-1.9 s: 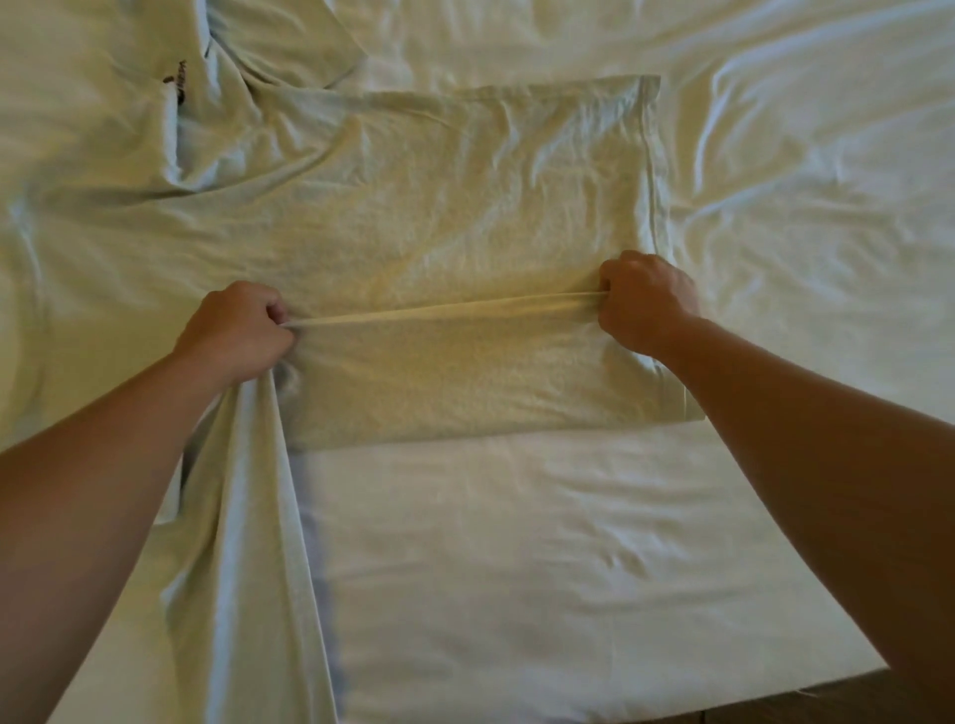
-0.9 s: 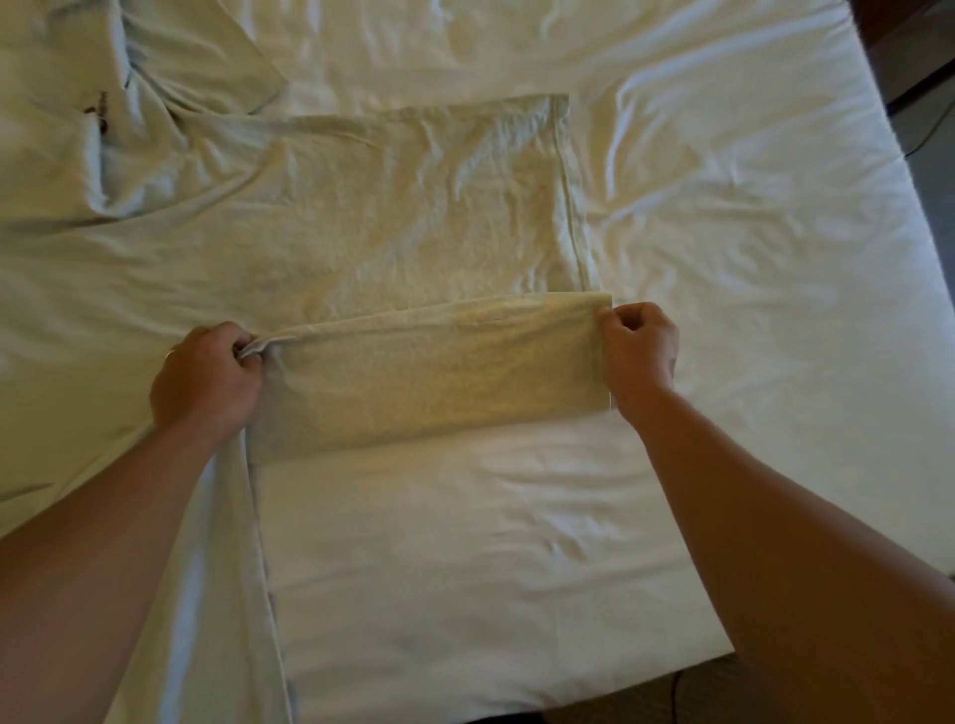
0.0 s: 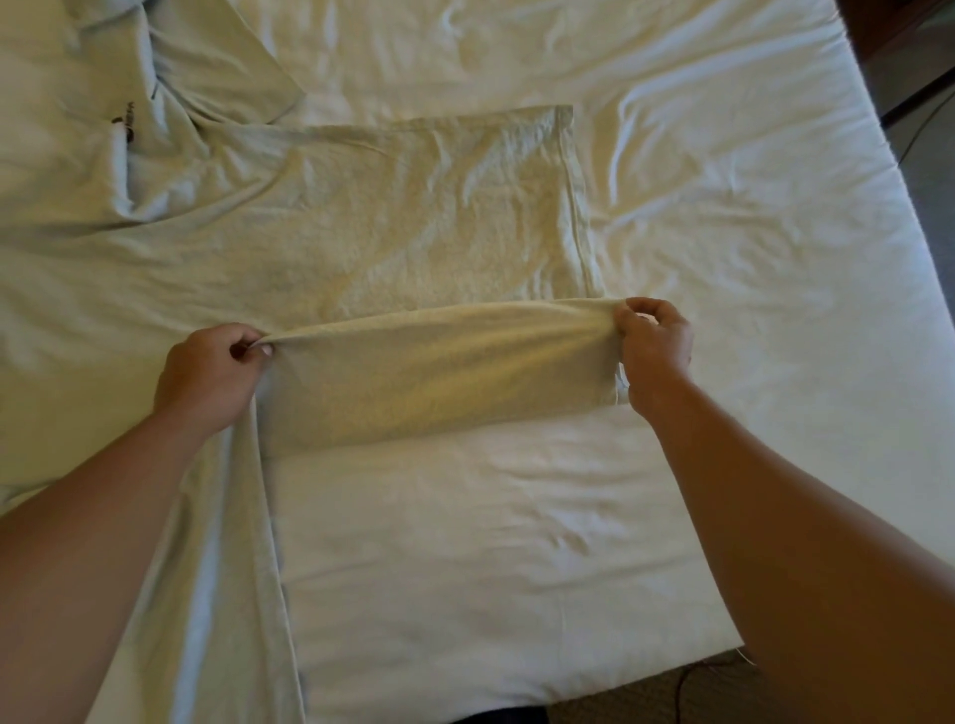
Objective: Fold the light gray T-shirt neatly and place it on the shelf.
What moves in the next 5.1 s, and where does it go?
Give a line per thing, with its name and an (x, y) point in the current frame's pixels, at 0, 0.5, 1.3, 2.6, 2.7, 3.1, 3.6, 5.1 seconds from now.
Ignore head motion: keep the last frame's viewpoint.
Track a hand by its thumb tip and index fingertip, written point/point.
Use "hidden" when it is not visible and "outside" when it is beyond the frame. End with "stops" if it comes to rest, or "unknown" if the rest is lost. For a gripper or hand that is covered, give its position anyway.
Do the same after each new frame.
light gray long-sleeved T-shirt: (284, 284) (285, 283) (287, 275) (222, 319) (198, 325) (241, 301) (204, 310) (154, 285)
left hand: (266, 345)/(268, 350) (258, 329)/(259, 351) (356, 369)/(332, 328) (84, 384)/(74, 427) (47, 326)/(29, 361) (73, 424)/(59, 396) (63, 373)/(58, 379) (7, 457)/outside
right hand: (627, 309)/(624, 300) (621, 268)/(611, 296) (504, 315)/(513, 289) (298, 433)/(319, 405) (281, 431)/(303, 418) (214, 483)/(230, 501) (98, 205)/(97, 213) (32, 311)/(37, 310)

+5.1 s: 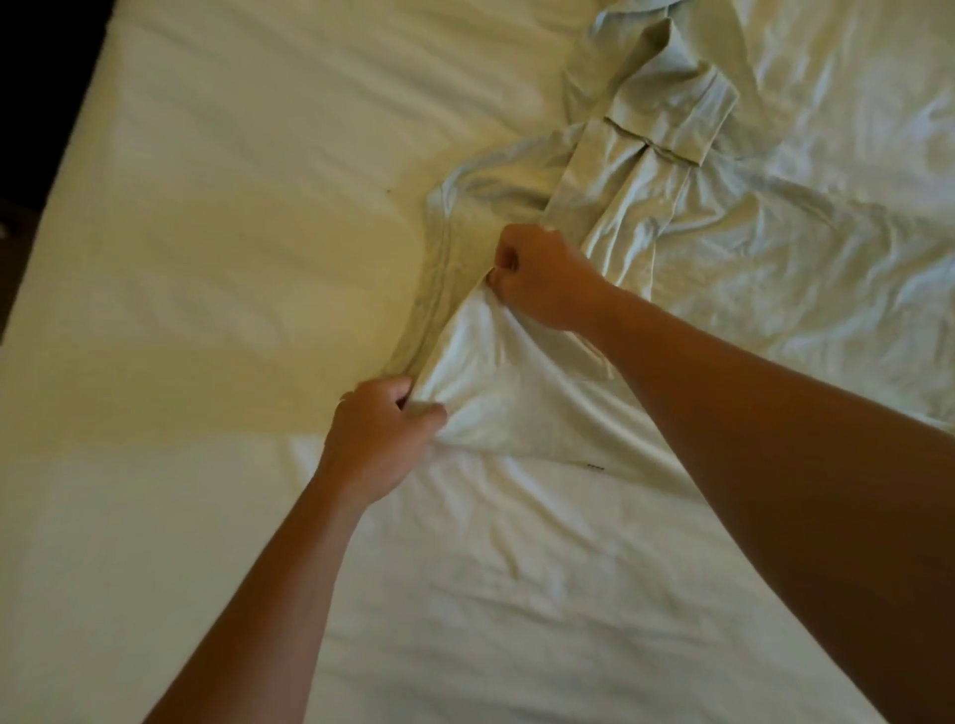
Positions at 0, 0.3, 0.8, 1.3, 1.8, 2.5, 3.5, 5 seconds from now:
light gray long-sleeved T-shirt: (686, 306) (686, 320) (684, 348) (685, 352) (692, 354) (697, 343) (761, 346) (707, 381)
left hand: (445, 409)/(421, 428) (398, 406)/(388, 408) (489, 394)/(471, 330) (509, 374)/(463, 315) (509, 374)/(461, 315) (670, 445)/(640, 408) (707, 445)/(705, 408) (526, 352)/(498, 351)
right hand: (496, 271)/(502, 272) (534, 271)/(512, 247) (603, 441)/(606, 380) (585, 211)/(548, 167) (707, 287)/(708, 289) (709, 289)/(727, 302) outside (661, 313)/(633, 289)

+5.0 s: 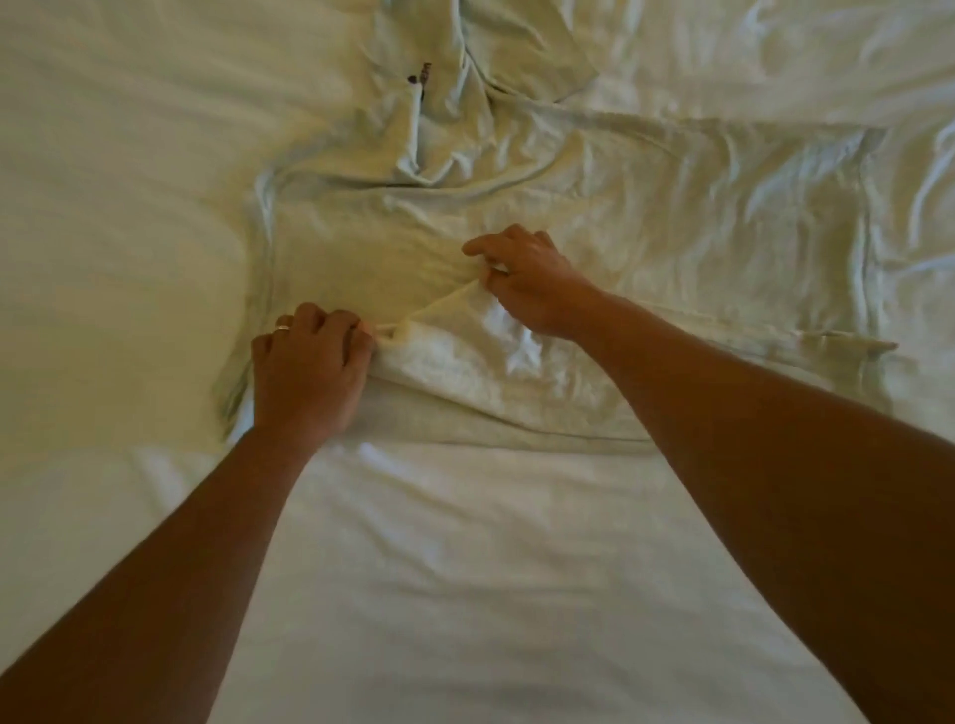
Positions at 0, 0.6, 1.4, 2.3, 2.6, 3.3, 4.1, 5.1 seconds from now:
light gray long-sleeved T-shirt: (552, 328) (544, 275) (562, 289) (569, 432) (576, 445) (582, 417) (590, 511) (606, 503)
left hand: (358, 332)/(344, 336) (446, 381)/(425, 332) (463, 455)/(454, 383) (387, 614)/(434, 551) (459, 631)/(434, 575) (526, 290)/(544, 243) (506, 466)/(504, 470) (623, 448)/(587, 388)
right hand: (488, 268)/(463, 250) (523, 328)/(530, 294) (697, 483)/(704, 396) (848, 659)/(796, 571) (809, 620)/(783, 560) (812, 313)/(797, 269) (900, 509)/(884, 489) (898, 410)/(889, 419)

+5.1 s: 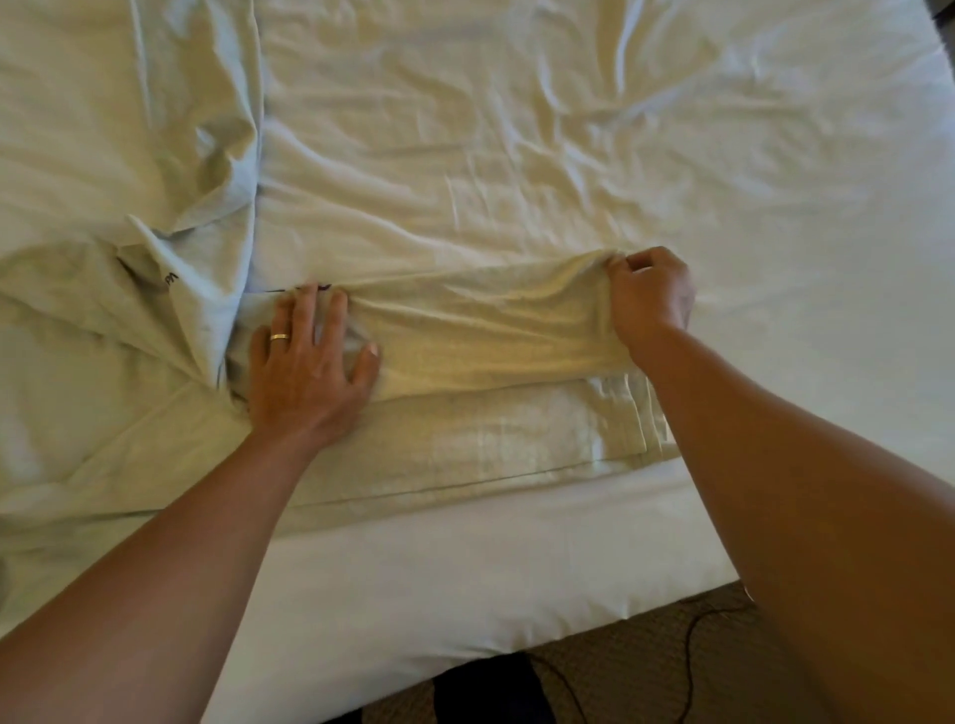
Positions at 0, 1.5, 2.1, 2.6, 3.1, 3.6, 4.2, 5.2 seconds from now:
light gray long-sleeved T-shirt: (366, 403) (312, 401) (236, 404) (250, 415) (218, 437) (279, 433) (262, 454) (159, 577)
left hand: (369, 346)/(334, 298) (302, 392)/(270, 345) (111, 478)/(78, 417) (87, 493)/(73, 430) (40, 544)/(28, 493) (97, 553)/(56, 491) (89, 563)/(50, 500) outside
right hand: (617, 252)/(618, 264) (466, 314)/(483, 276) (151, 251)/(158, 256) (235, 305)/(287, 288) (225, 501)/(211, 535) (249, 534)/(274, 488) (235, 669)/(263, 686) outside

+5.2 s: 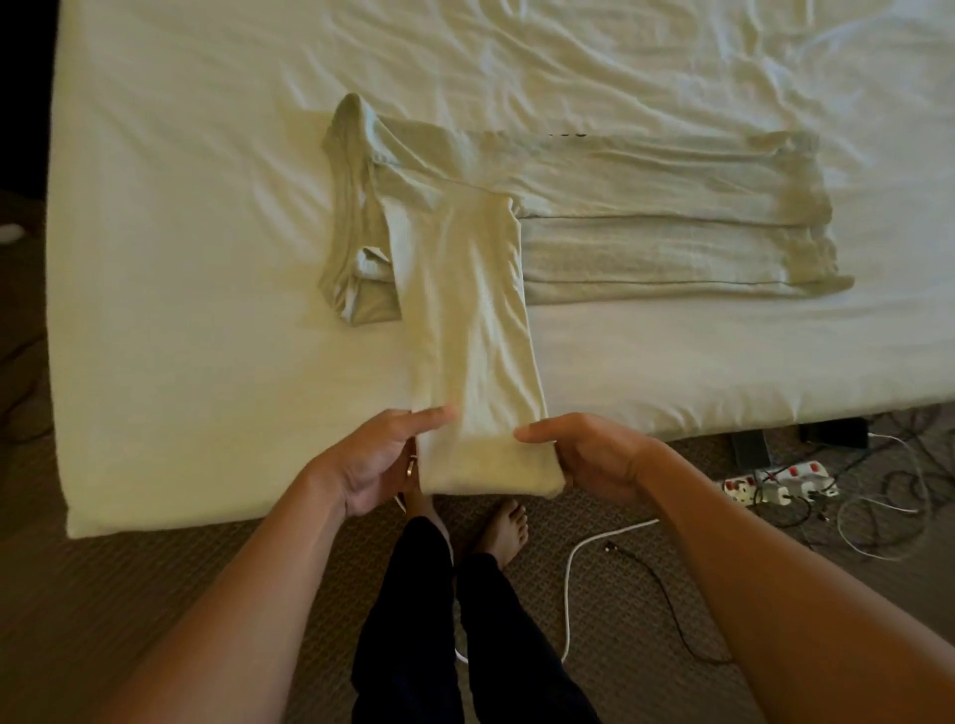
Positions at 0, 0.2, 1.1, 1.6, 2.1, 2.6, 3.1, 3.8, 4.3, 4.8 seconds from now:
light gray long-sleeved T-shirt: (560, 224) (560, 223) (550, 208) (540, 194) (549, 171) (547, 199) (540, 211) (558, 209) (570, 217) (575, 205)
left hand: (459, 415)/(471, 424) (461, 463)/(460, 471) (384, 329)/(384, 348) (351, 119)/(341, 101) (354, 85)/(345, 113) (404, 182)/(404, 144) (421, 205)/(424, 187) (465, 139)/(438, 191) (465, 184)/(446, 176) (530, 147)/(503, 145)
right hand: (513, 443)/(500, 438) (508, 473)/(515, 480) (501, 285)/(516, 294) (386, 201)/(393, 203) (457, 126)/(449, 110) (445, 217)/(459, 183) (415, 354)/(444, 359) (583, 149)/(584, 153) (505, 368)/(502, 345) (692, 153)/(697, 158)

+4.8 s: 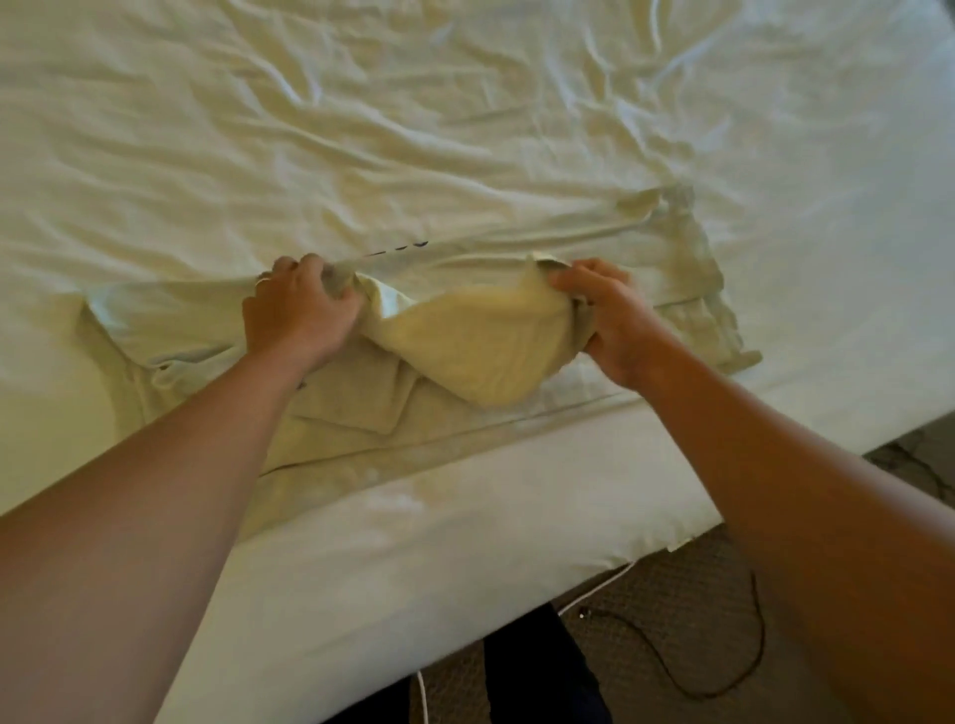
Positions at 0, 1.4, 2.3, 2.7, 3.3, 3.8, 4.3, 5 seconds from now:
light gray long-sleeved T-shirt: (425, 351) (450, 341) (429, 349) (421, 351) (397, 353) (437, 339) (439, 346) (337, 361)
left hand: (356, 283)/(328, 276) (446, 355)/(393, 294) (262, 381)/(259, 348) (202, 354)/(217, 356) (330, 354)/(324, 347) (484, 336)/(445, 292) (494, 319)/(453, 284) (427, 320)/(436, 315)
right hand: (543, 281)/(552, 279) (672, 225)/(675, 231) (388, 414)/(401, 398) (376, 431)/(371, 427) (405, 362)/(413, 379) (658, 299)/(663, 254) (671, 273)/(673, 268) (522, 307)/(531, 269)

